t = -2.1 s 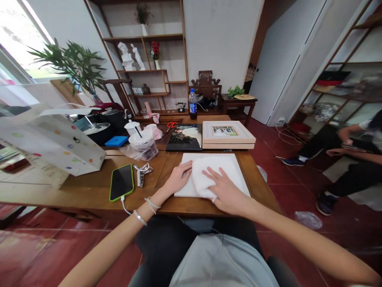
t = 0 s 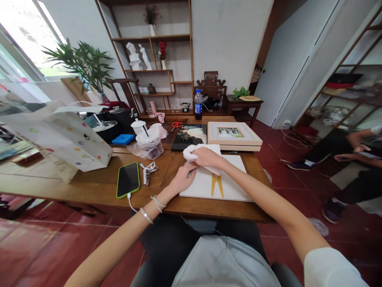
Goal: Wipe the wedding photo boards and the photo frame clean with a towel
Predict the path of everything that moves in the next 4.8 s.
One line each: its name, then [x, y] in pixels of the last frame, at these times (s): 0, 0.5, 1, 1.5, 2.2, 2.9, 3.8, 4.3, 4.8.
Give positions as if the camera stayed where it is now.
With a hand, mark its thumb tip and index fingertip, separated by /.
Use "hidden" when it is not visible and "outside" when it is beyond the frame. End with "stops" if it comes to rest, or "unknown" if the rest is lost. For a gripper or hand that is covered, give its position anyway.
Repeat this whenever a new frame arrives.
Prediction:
white towel: [200, 151] [230, 157] [246, 195] [235, 157] [233, 171] [226, 183] [214, 183] [232, 158] [223, 165]
right hand: [198, 160]/[196, 160] [233, 160]/[227, 159] [258, 219]/[242, 215] [235, 173]/[226, 168] [230, 179]/[229, 182] [227, 211]/[218, 207] [232, 203]/[219, 206] [228, 171]/[224, 168] [218, 189]/[212, 182]

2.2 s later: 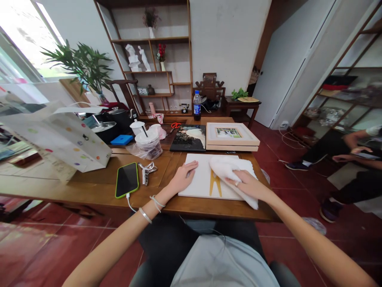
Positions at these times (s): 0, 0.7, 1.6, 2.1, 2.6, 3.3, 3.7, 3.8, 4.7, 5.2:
white towel: [230, 171] [224, 182] [212, 182] [230, 157] [221, 165] [219, 157] [216, 173] [219, 188] [202, 155] [234, 161]
right hand: [228, 178]/[227, 181] [224, 209]/[216, 206] [229, 201]/[217, 205] [226, 171]/[222, 168] [216, 188]/[210, 182] [211, 170]/[208, 166] [213, 197]/[205, 191] [214, 213]/[207, 207] [194, 155]/[195, 157] [232, 162]/[229, 162]

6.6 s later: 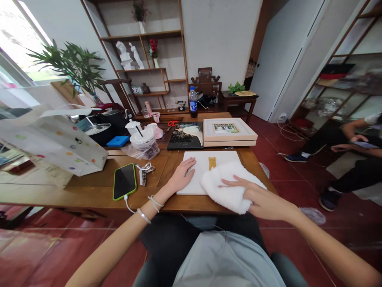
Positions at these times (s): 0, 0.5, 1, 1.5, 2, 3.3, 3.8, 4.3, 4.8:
white towel: [230, 184] [231, 155] [237, 173] [227, 154] [223, 186] [216, 165] [214, 164] [214, 167] [208, 175]
left hand: [195, 170]/[198, 162] [195, 170]/[198, 162] [195, 170]/[198, 162] [194, 170]/[198, 162] [194, 170]/[198, 162] [194, 170]/[198, 162] [194, 171]/[198, 161] [194, 168]/[198, 162] [187, 162]/[192, 153]
right hand: [250, 204]/[231, 206] [229, 174]/[221, 171] [235, 195]/[224, 193] [218, 168]/[214, 164] [219, 216]/[213, 211] [207, 184]/[206, 179] [203, 183]/[201, 176] [210, 185]/[205, 179] [198, 198]/[195, 192]

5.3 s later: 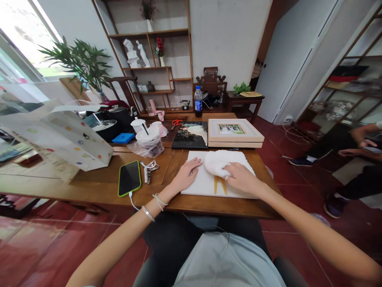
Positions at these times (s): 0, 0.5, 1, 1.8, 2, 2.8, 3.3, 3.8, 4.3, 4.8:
white towel: [227, 163] [214, 155] [218, 153] [248, 183] [245, 170] [246, 185] [236, 159] [232, 170] [227, 161] [227, 170]
right hand: [227, 176]/[220, 174] [213, 156]/[207, 157] [219, 157]/[213, 159] [246, 211]/[241, 214] [241, 189]/[234, 187] [245, 213]/[237, 214] [228, 170]/[223, 167] [227, 194]/[220, 190] [220, 176]/[215, 172] [222, 194]/[215, 188]

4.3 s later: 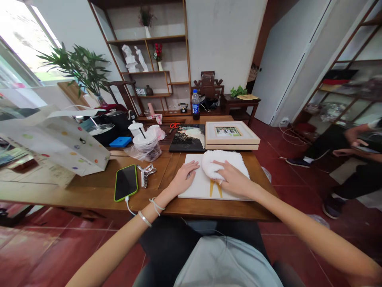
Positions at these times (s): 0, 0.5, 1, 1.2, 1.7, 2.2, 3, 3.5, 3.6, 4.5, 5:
white towel: [223, 163] [223, 172] [222, 164] [219, 158] [215, 188] [216, 155] [241, 162] [240, 170] [236, 163] [240, 183] [221, 159]
right hand: [216, 179]/[211, 174] [219, 196]/[212, 191] [216, 179]/[209, 175] [211, 172]/[205, 165] [202, 215]/[200, 206] [216, 164]/[209, 160] [247, 174]/[237, 169] [249, 180]/[236, 174] [240, 168]/[231, 164] [253, 192]/[238, 186] [216, 176]/[207, 171]

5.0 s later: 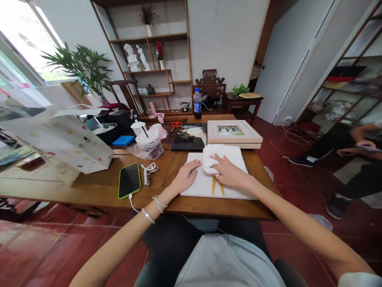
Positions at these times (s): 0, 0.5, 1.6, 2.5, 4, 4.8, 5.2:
white towel: [223, 158] [222, 174] [220, 165] [229, 165] [244, 175] [235, 158] [227, 172]
right hand: [218, 174]/[209, 170] [227, 191]/[215, 189] [214, 181]/[209, 176] [235, 171]/[233, 173] [250, 184]/[244, 185] [224, 161]/[222, 160] [223, 195]/[214, 193]

